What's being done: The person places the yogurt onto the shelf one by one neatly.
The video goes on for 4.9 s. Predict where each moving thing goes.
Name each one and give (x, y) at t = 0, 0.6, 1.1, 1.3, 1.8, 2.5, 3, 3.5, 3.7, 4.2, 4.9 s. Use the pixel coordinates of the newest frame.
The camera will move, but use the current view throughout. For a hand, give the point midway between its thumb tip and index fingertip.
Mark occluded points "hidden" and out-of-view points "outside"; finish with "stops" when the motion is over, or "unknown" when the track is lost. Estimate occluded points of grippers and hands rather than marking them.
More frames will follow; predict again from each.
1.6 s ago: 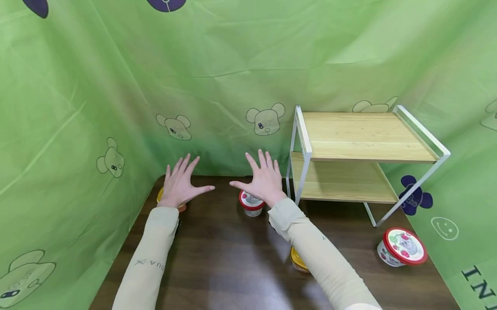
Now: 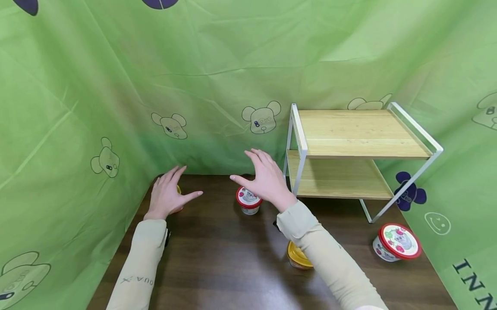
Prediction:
left hand: (196, 180) (192, 183) (189, 186) (188, 186) (184, 187) (180, 188) (178, 191) (177, 191) (176, 191) (171, 191) unknown
right hand: (243, 164) (245, 164) (250, 168) (252, 170) (257, 173) (273, 173) (294, 169) (321, 162) (332, 161) (358, 159) (393, 150)

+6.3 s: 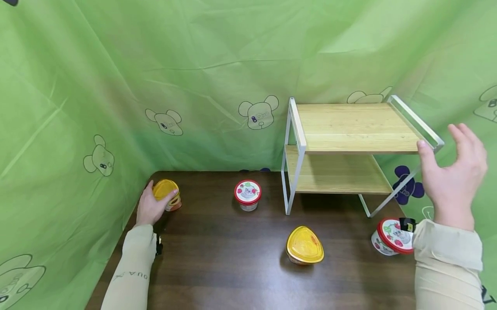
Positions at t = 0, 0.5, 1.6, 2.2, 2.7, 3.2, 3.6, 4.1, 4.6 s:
yogurt cup with yellow triangular lid: (167, 195) (168, 194) (171, 194) (172, 194) (173, 194) (175, 189) (180, 186) stops
left hand: (165, 186) (169, 190) (173, 191) (174, 191) (175, 191) (179, 186) (183, 182) (184, 181) (187, 179)
right hand: (445, 133) (439, 137) (421, 140) (419, 141) (414, 143) stops

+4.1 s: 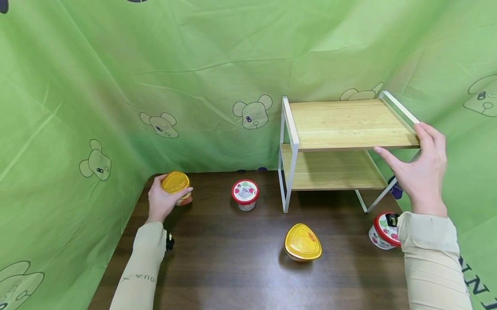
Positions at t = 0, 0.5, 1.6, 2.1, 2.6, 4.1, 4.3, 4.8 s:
yogurt cup with yellow triangular lid: (177, 187) (180, 186) (182, 182) (184, 183) (186, 181) (194, 178) (196, 178) (199, 176)
left hand: (181, 182) (184, 180) (187, 178) (188, 177) (190, 174) (197, 171) (199, 171) (203, 168)

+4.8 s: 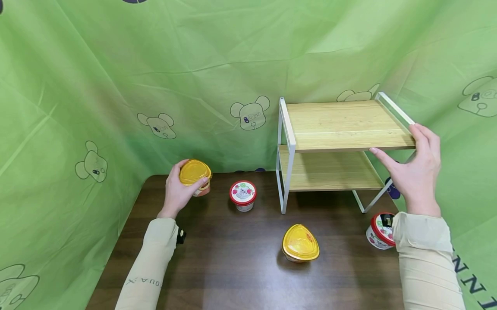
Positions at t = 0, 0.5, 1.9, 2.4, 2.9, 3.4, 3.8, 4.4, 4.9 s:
yogurt cup with yellow triangular lid: (196, 177) (199, 176) (208, 175) (212, 174) (219, 173) (225, 173) (228, 174) (235, 172) (240, 171)
left hand: (201, 169) (202, 168) (211, 167) (216, 167) (222, 167) (227, 167) (230, 167) (238, 167) (242, 166)

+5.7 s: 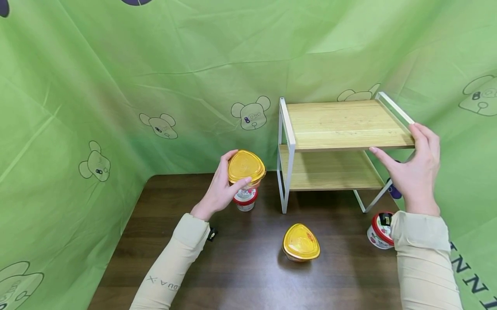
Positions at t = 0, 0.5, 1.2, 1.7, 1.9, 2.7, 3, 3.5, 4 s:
yogurt cup with yellow triangular lid: (247, 170) (254, 171) (263, 175) (271, 178) (275, 179) (286, 176) (290, 174) (299, 170) (305, 165)
left hand: (248, 166) (255, 166) (266, 170) (275, 173) (279, 174) (290, 170) (293, 168) (303, 164) (307, 159)

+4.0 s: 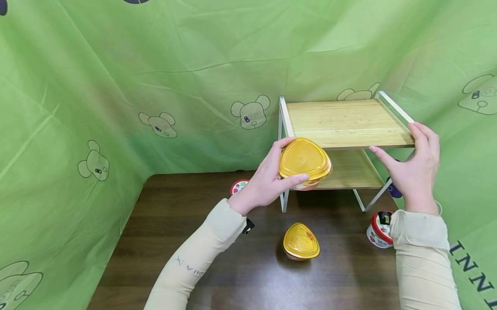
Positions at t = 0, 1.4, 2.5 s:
yogurt cup with yellow triangular lid: (305, 164) (319, 137) (318, 125)
left hand: (307, 158) (321, 131) (320, 117)

